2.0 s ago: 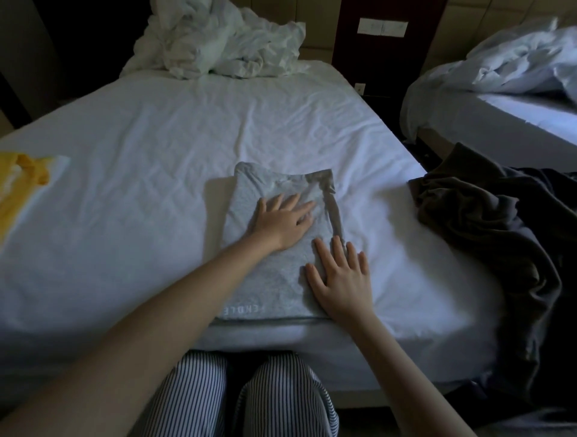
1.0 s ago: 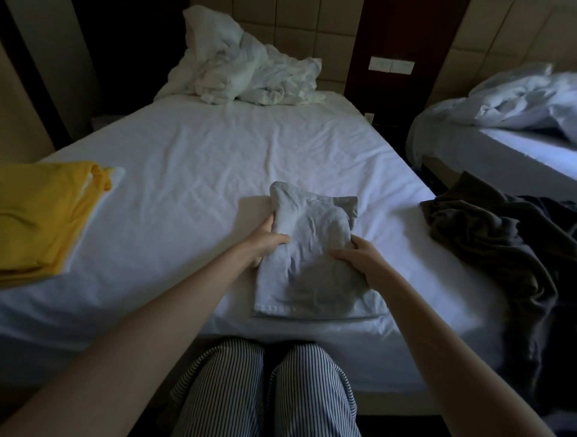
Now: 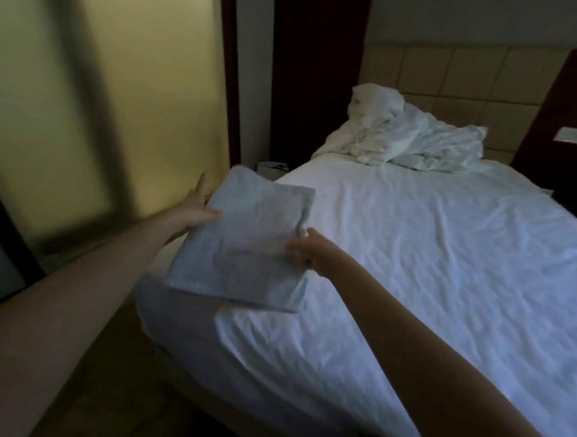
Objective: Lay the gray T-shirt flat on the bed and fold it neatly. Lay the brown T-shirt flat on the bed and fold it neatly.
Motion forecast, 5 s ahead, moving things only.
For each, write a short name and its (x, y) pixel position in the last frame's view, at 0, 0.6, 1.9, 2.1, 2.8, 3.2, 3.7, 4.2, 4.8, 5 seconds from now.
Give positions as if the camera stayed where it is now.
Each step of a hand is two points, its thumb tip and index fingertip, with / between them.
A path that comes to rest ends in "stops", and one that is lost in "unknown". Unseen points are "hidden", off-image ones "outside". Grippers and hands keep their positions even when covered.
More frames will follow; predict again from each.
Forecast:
left hand: (230, 212)/(207, 174) (249, 246)/(248, 229) (219, 272)/(221, 255) (233, 278)/(226, 260) outside outside outside outside (545, 245)/(510, 244) (555, 174)/(567, 173)
right hand: (284, 244)/(291, 232) (241, 275)/(257, 248) (253, 282)/(260, 259) (276, 303)/(275, 281) outside outside outside outside outside outside

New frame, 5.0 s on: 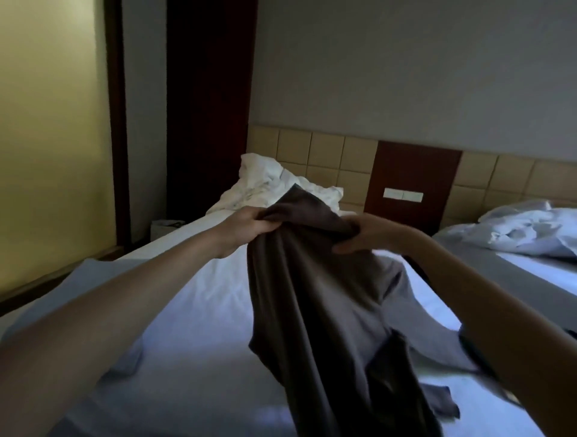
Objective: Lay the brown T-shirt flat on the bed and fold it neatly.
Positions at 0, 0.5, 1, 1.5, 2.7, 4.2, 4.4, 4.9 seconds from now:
brown long-sleeved T-shirt: (329, 311) (316, 308) (327, 266) (313, 222) (295, 271) (293, 291) (293, 291) (293, 302)
left hand: (283, 221)/(289, 220) (263, 211)/(246, 224) (283, 172)/(261, 187) (268, 138)/(266, 146) (239, 184)/(238, 190) (257, 318)/(253, 320) (251, 310)/(253, 308) (252, 333)/(263, 329)
right hand: (327, 251)/(325, 236) (355, 222)/(356, 224) (372, 172)/(370, 182) (381, 160)/(378, 160) (383, 209)/(380, 210) (324, 335)/(331, 307) (327, 325)/(327, 317) (342, 351)/(339, 347)

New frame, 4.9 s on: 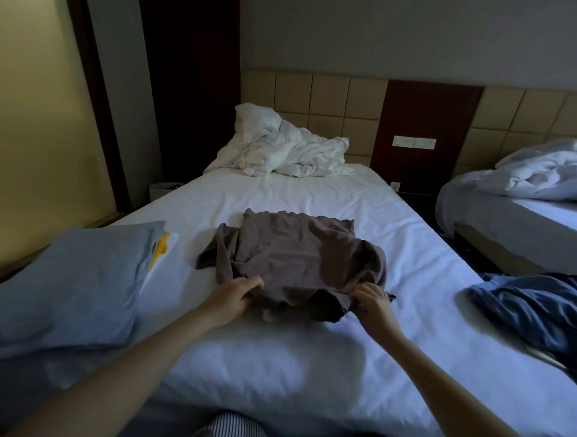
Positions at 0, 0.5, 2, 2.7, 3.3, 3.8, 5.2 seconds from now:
brown long-sleeved T-shirt: (296, 261) (300, 286) (296, 296) (305, 292) (294, 289) (307, 293) (307, 293)
left hand: (252, 296)/(264, 292) (254, 335)/(267, 317) (257, 352)/(263, 327) (226, 256)/(217, 264) (174, 217)/(191, 219) (263, 282)/(259, 287) (293, 279)/(294, 269)
right hand: (350, 310)/(346, 307) (346, 357)/(331, 343) (269, 392)/(266, 350) (228, 357)/(226, 322) (230, 357)/(235, 332) (235, 362)/(245, 345) (255, 335)/(253, 308)

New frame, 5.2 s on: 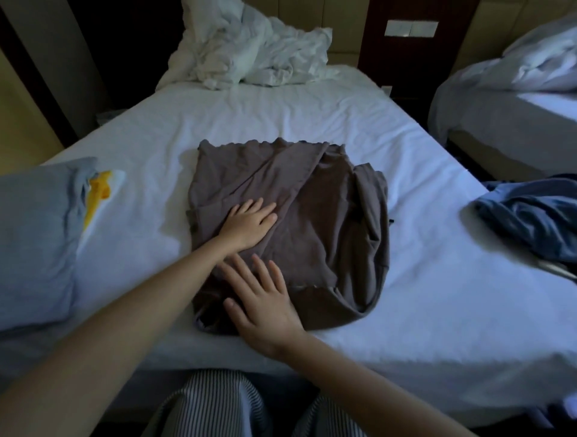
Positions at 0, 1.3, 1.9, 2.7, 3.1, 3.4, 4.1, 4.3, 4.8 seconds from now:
brown long-sleeved T-shirt: (290, 230) (315, 245) (283, 220) (296, 242) (285, 237) (287, 237) (290, 240) stops
left hand: (272, 213)/(273, 201) (396, 181)/(390, 184) (391, 229)/(390, 212) (290, 55)/(294, 65) (244, 183)/(232, 190) (218, 179)/(211, 181) (201, 192)/(204, 187) (220, 180)/(221, 183) (220, 191)/(211, 188)
right hand: (226, 293)/(221, 258) (412, 256)/(404, 255) (386, 281)/(390, 279) (424, 285)/(426, 271) (362, 253)/(383, 211) (373, 239)/(369, 209) (392, 272)/(368, 243) (367, 203)/(362, 194) (386, 209)/(392, 224)

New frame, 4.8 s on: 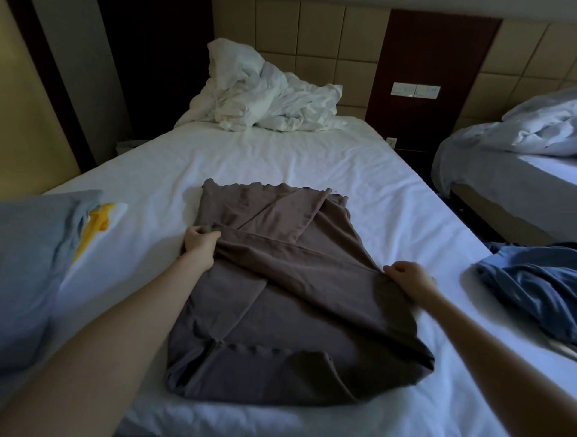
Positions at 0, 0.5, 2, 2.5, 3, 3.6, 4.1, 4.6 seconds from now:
brown long-sleeved T-shirt: (288, 288) (284, 302) (229, 343) (268, 277) (251, 278) (250, 284) stops
left hand: (218, 232)/(209, 228) (237, 337)/(242, 316) (137, 255)/(147, 252) (209, 215)/(202, 221) (246, 242)/(244, 224) (187, 277)/(187, 257) (234, 346)/(240, 307) (238, 275)/(236, 272)
right hand: (385, 265)/(391, 282) (379, 384)/(364, 335) (357, 258)/(350, 260) (326, 222)/(325, 224) (267, 243)/(275, 231) (313, 285)/(321, 262) (248, 353)/(252, 311) (233, 340)/(230, 338)

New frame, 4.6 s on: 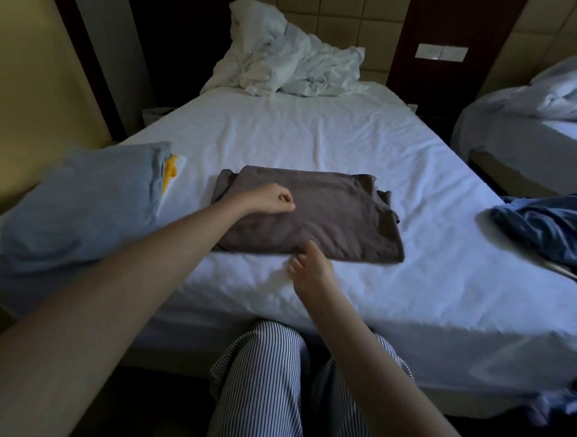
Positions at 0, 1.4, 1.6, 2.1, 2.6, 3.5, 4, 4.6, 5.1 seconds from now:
brown long-sleeved T-shirt: (308, 214) (276, 219) (285, 213) (306, 136) (294, 234) (289, 235) (285, 238) stops
left hand: (294, 207)/(290, 206) (268, 164)/(266, 170) (250, 145)/(256, 153) (274, 81)/(270, 81) (241, 244)/(231, 247) (225, 212)/(212, 204) (293, 233)/(292, 210) (287, 219)/(282, 200) (283, 257)/(275, 224)
right hand: (298, 248)/(294, 247) (323, 229)/(327, 221) (353, 189)/(355, 185) (387, 87)/(380, 104) (356, 244)/(358, 265) (344, 198)/(357, 191) (299, 233)/(304, 208) (299, 235)/(303, 210) (308, 263)/(306, 230)

